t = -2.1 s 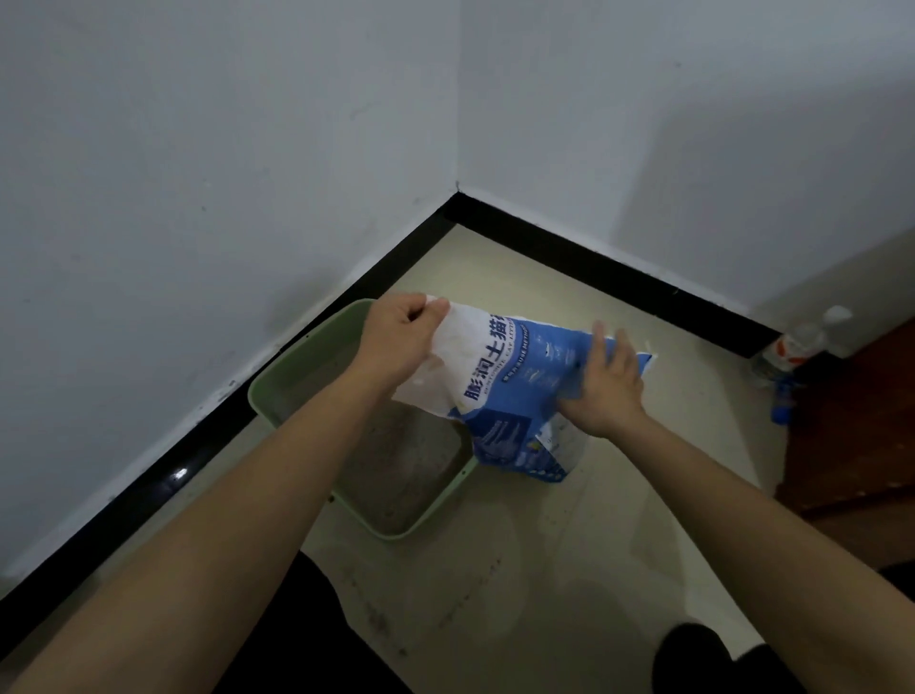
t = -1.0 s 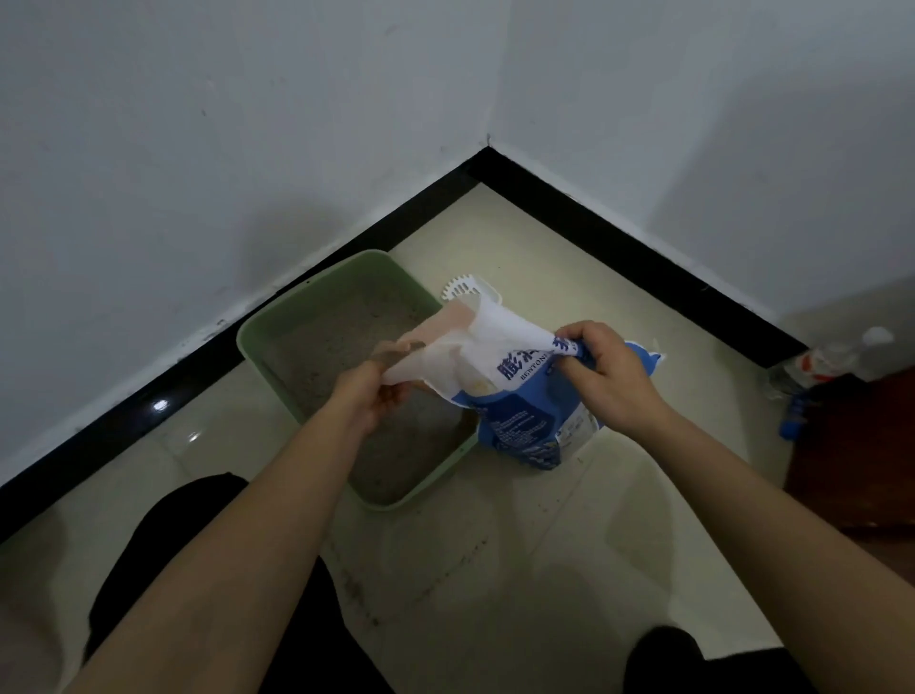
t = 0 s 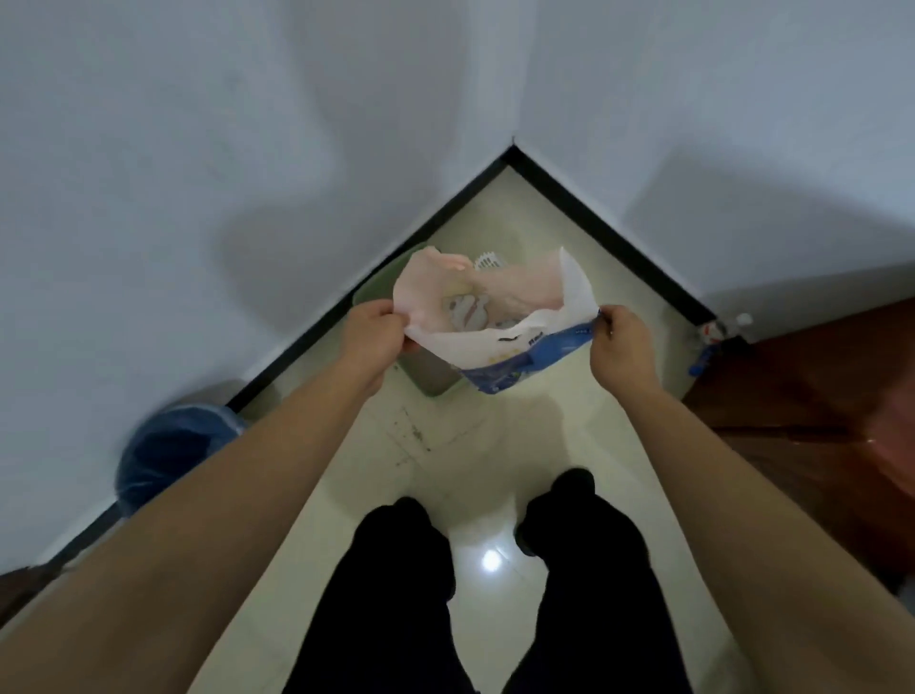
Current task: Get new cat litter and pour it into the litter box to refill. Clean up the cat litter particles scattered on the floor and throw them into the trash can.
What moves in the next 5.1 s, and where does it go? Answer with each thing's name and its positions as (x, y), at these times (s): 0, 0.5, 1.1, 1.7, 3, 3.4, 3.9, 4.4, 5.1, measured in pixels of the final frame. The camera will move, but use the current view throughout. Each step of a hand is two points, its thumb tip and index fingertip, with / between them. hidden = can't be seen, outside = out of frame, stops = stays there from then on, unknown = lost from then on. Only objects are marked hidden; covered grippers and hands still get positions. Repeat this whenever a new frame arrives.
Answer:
blue and white cat litter bag: (496, 321) (182, 540) hidden hidden outside outside hidden hidden hidden
left hand: (406, 326)/(422, 319) outside unknown
right hand: (603, 321)/(591, 323) (407, 390)/(386, 392) outside unknown

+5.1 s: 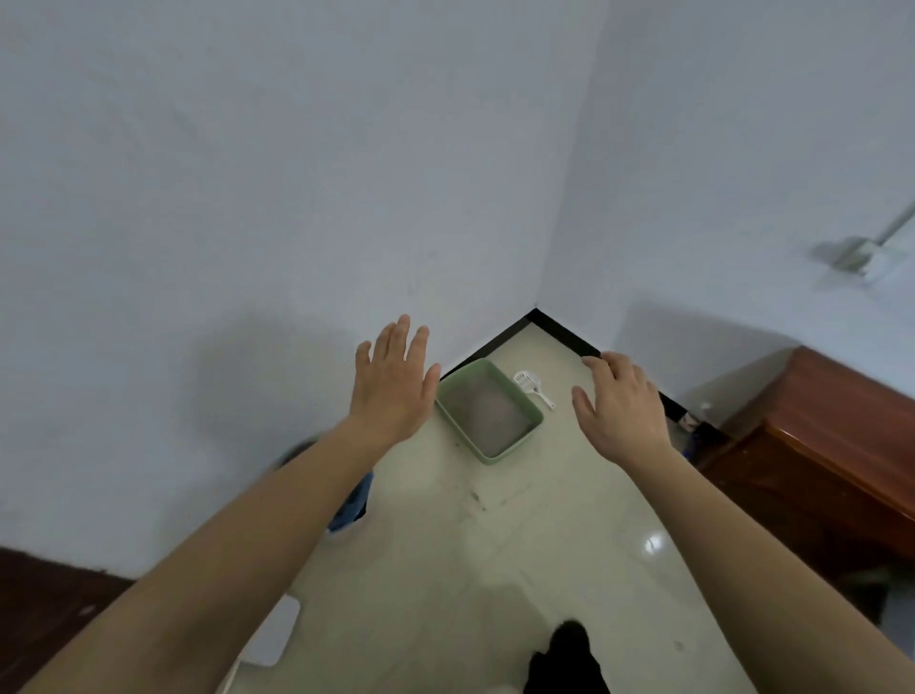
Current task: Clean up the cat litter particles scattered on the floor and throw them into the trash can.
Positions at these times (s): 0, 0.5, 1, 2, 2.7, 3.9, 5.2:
left hand: (434, 364)/(418, 327) (491, 304)/(466, 293) (463, 393)/(450, 388) (435, 477)/(431, 467) (446, 481)/(435, 470) (455, 501)/(444, 487) (453, 490)/(442, 478)
right hand: (579, 389)/(591, 364) (562, 315)/(560, 306) (509, 403)/(511, 397) (451, 458)/(453, 444) (500, 476)/(501, 462) (491, 492)/(504, 471) (480, 493)/(481, 474)

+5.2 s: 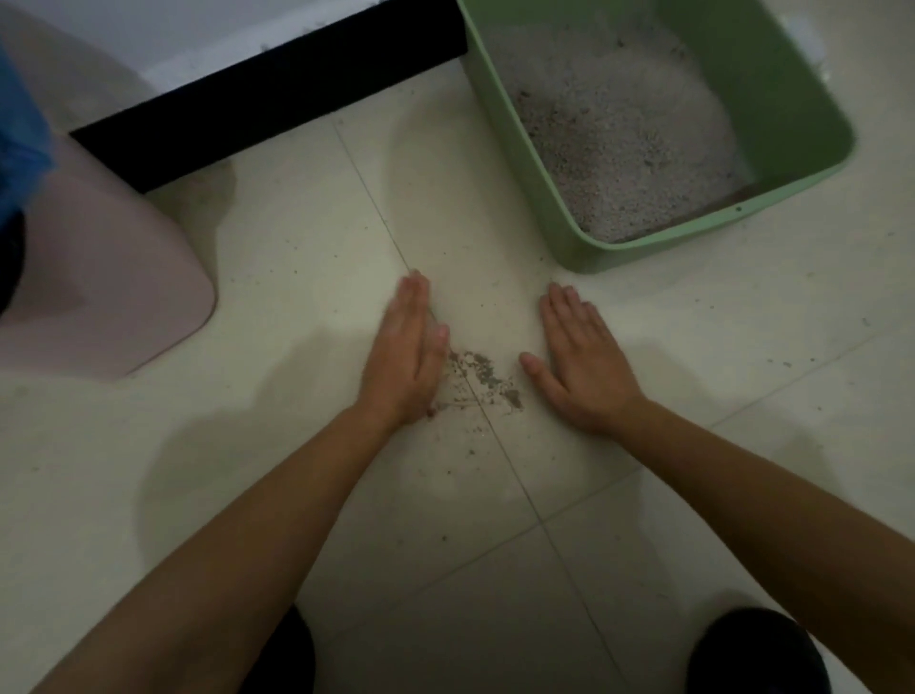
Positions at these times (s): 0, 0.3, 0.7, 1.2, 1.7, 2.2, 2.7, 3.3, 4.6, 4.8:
small pile of gray litter granules: (480, 376) (464, 374) (483, 376) (479, 378) (462, 370) (480, 378) (466, 379) (468, 384) (458, 391) (452, 391)
left hand: (440, 322)/(418, 275) (294, 247)/(259, 227) (456, 380)/(459, 331) (287, 343)/(274, 310) (303, 389)/(279, 351) (425, 350)/(397, 306) (310, 352)/(289, 312) (436, 367)/(431, 312) (354, 375)/(332, 330) (371, 388)/(357, 344)
right hand: (527, 352)/(548, 297) (472, 394)/(483, 327) (517, 299)/(528, 257) (419, 565)/(389, 500) (461, 437)/(451, 373) (511, 425)/(548, 345) (444, 317)/(467, 249) (535, 393)/(557, 304) (456, 399)/(453, 384) (457, 393)/(454, 383)

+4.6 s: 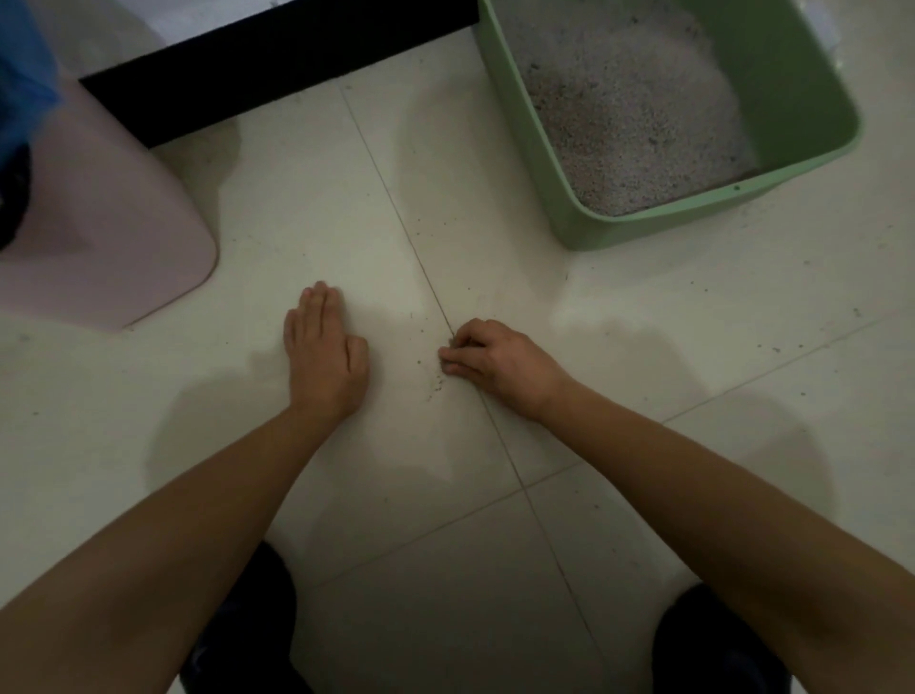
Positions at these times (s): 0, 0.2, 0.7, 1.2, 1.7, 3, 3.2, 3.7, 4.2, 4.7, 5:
small pile of gray litter granules: (450, 358) (445, 358) (465, 349) (470, 344) (452, 349) (452, 349) (452, 349) (445, 353) (439, 355) (430, 355) (449, 353)
left hand: (349, 337)/(330, 293) (365, 350)/(354, 308) (458, 368)/(435, 338) (461, 346)/(453, 353) (126, 54)/(138, 74) outside (387, 258)/(386, 216) (395, 385)/(388, 335) (390, 380)/(391, 334) (385, 370)/(385, 336) (410, 367)/(397, 345)
right hand: (448, 366)/(446, 352) (450, 361)/(448, 351) (504, 323)/(503, 324) (508, 310)/(509, 313) (356, 64)/(356, 80) (372, 177)/(368, 156) (518, 294)/(514, 286) (446, 382)/(475, 316) (435, 372)/(452, 318) (439, 358)/(443, 349) (485, 345)/(483, 343)

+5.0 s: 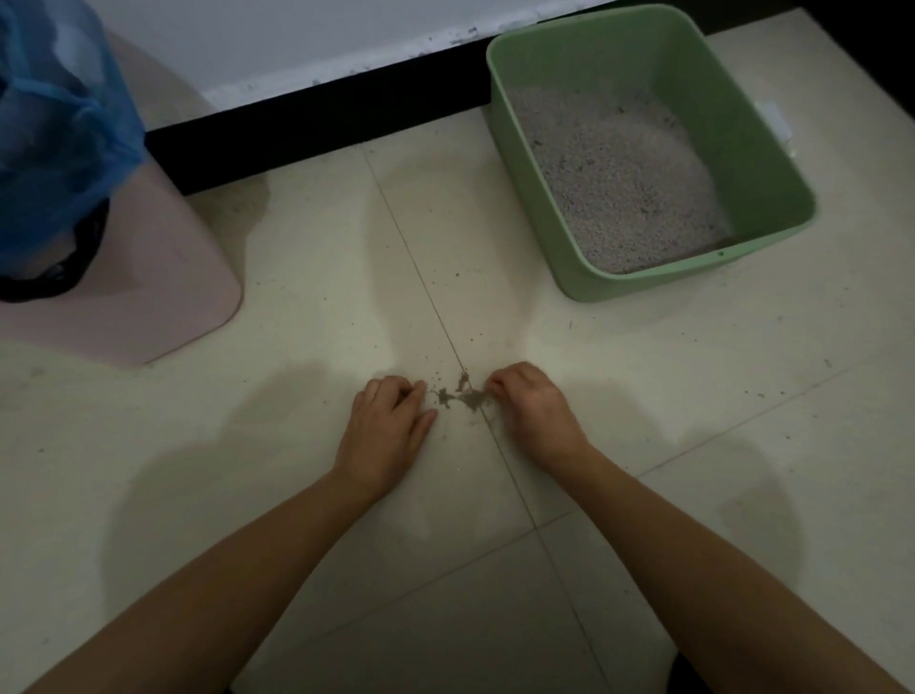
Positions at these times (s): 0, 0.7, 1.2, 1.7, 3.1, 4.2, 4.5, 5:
left hand: (427, 407)/(412, 386) (474, 392)/(467, 395) (250, 136)/(255, 147) outside (469, 424)/(448, 366) (376, 391)/(368, 356) (401, 402)/(393, 366) (472, 404)/(458, 394)
right hand: (496, 388)/(494, 385) (525, 377)/(525, 377) (421, 216)/(419, 225) outside (523, 428)/(557, 361) (455, 404)/(456, 397) (463, 397)/(468, 398) (537, 376)/(535, 376)

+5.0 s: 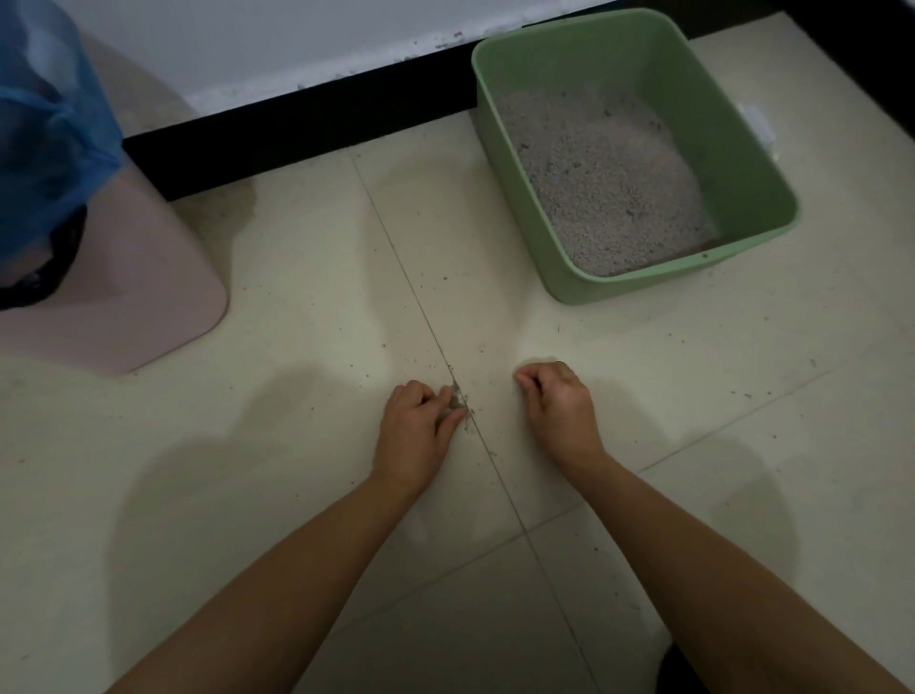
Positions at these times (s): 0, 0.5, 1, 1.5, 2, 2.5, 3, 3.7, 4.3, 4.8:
left hand: (461, 408)/(446, 398) (460, 403)/(452, 409) (25, 33)/(59, 61) outside (314, 186)/(325, 166) (382, 422)/(386, 398) (423, 437)/(441, 400) (372, 397)/(374, 375) (437, 422)/(422, 402) (462, 406)/(457, 406)
right hand: (525, 379)/(523, 380) (521, 370)/(519, 372) (326, 160)/(324, 167) outside/(18, 138) (464, 350)/(462, 337) (453, 456)/(467, 377) (456, 456)/(469, 383) (441, 405)/(442, 398) (521, 377)/(520, 379) (519, 377)/(519, 378)

